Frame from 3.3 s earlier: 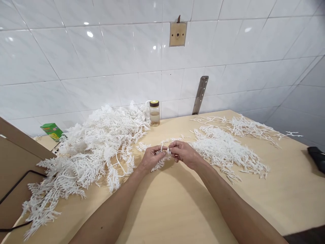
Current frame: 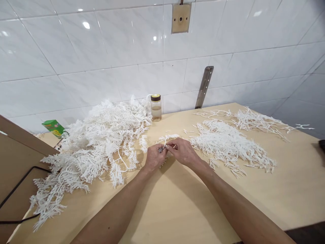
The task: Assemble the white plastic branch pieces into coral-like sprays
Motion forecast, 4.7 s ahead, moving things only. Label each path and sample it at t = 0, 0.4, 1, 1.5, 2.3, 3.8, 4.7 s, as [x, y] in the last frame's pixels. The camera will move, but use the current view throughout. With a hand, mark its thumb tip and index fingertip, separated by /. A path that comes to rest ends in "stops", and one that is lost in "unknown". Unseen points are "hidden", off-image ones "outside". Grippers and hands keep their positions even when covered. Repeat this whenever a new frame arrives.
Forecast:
left hand: [167, 148]/[169, 152] [166, 147]/[169, 150] [166, 149]/[165, 154] [167, 149]/[167, 153] [168, 149]/[170, 152] [166, 148]/[166, 152] [167, 155]/[169, 157]
right hand: [169, 146]/[166, 148] [170, 145]/[168, 147] [170, 147]/[168, 150] [168, 149]/[168, 150] [171, 147]/[168, 147] [189, 139]/[188, 138] [174, 148]/[172, 150]

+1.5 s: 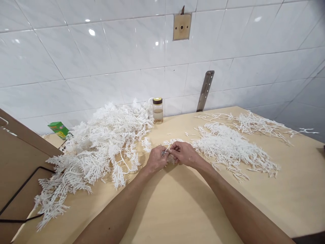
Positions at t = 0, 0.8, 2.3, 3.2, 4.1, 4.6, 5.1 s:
left hand: [169, 151]/[168, 156] [170, 152]/[171, 155] [168, 150]/[168, 155] [169, 157]/[171, 160] [170, 145]/[166, 147] [173, 152]/[168, 149] [170, 147]/[164, 148]
right hand: [170, 151]/[170, 153] [173, 150]/[170, 150] [191, 142]/[189, 141] [176, 150]/[173, 152] [173, 144]/[175, 148] [178, 137]/[179, 142] [179, 136]/[181, 139]

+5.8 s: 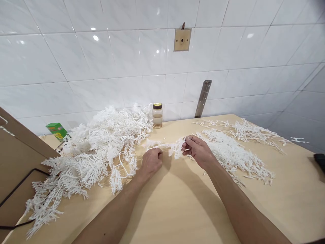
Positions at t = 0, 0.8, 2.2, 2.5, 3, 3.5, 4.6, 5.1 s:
white plastic branch spray: [171, 147] [166, 158] [162, 151] [162, 149] [163, 149] [165, 150] stops
left hand: [161, 156]/[164, 158] [172, 152]/[166, 159] [170, 149]/[167, 154] [168, 151]/[166, 156] [167, 151]/[165, 157] [169, 153]/[168, 157] [168, 152]/[166, 156] [169, 155]/[168, 157]
right hand: [185, 138]/[186, 142] [174, 148]/[174, 151] [172, 152]/[172, 155] [173, 155]/[172, 156] [172, 152]/[173, 155] [172, 153]/[172, 156] [176, 149]/[176, 152] [173, 154]/[173, 156]

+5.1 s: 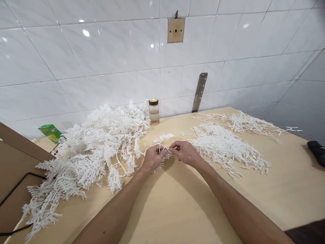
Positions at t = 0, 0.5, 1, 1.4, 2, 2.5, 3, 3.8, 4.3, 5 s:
left hand: [167, 151]/[166, 153] [166, 152]/[164, 156] [166, 149]/[165, 151] [166, 148]/[166, 150] [166, 148]/[165, 153] [164, 146]/[162, 152] [165, 146]/[163, 154] [165, 149]/[161, 156] stops
right hand: [171, 149]/[171, 152] [179, 144]/[177, 146] [167, 148]/[167, 152] [168, 149]/[169, 152] [169, 150]/[169, 154] [180, 146]/[178, 146] [168, 151]/[167, 155] [170, 149]/[168, 152] [167, 150]/[165, 152] [176, 147]/[176, 149]

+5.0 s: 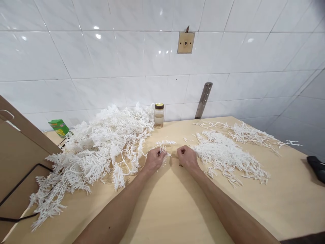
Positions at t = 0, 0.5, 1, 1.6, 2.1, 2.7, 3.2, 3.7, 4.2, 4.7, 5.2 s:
left hand: [166, 152]/[162, 158] [165, 151]/[163, 157] [167, 152]/[165, 158] [165, 153]/[164, 158] [165, 151]/[161, 158] [166, 151]/[164, 158] [167, 150]/[163, 157] [167, 150]/[165, 157] [167, 150]/[164, 157] [166, 147]/[163, 154] [168, 148]/[168, 149]
right hand: [179, 151]/[178, 152] [169, 152]/[169, 155] [171, 154]/[170, 156] [171, 157]/[169, 159] [187, 147]/[186, 147] [170, 154]/[170, 158] [175, 153]/[175, 154] [169, 154]/[170, 158] [173, 154]/[173, 157] [188, 144]/[188, 145] [173, 148]/[172, 148]

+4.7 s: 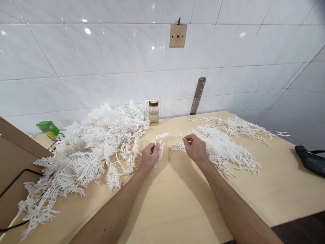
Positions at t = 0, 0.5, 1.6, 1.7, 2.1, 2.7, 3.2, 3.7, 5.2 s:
white plastic branch spray: [159, 144] [158, 146] [163, 149] [163, 149] [164, 151] [164, 153] [164, 153] [162, 151] [163, 150]
left hand: [161, 144]/[158, 152] [163, 146]/[163, 147] [167, 150]/[166, 149] [168, 152]/[165, 150] [168, 157]/[167, 152] [169, 154]/[170, 152] [171, 152]/[168, 156] [170, 153]/[166, 159] [166, 157]/[166, 160]
right hand: [183, 141]/[183, 141] [168, 145]/[167, 146] [171, 144]/[173, 148] [170, 145]/[172, 148] [169, 146]/[172, 147] [171, 147]/[170, 147] [171, 146]/[170, 148] [169, 152]/[166, 153] [167, 153]/[170, 157]

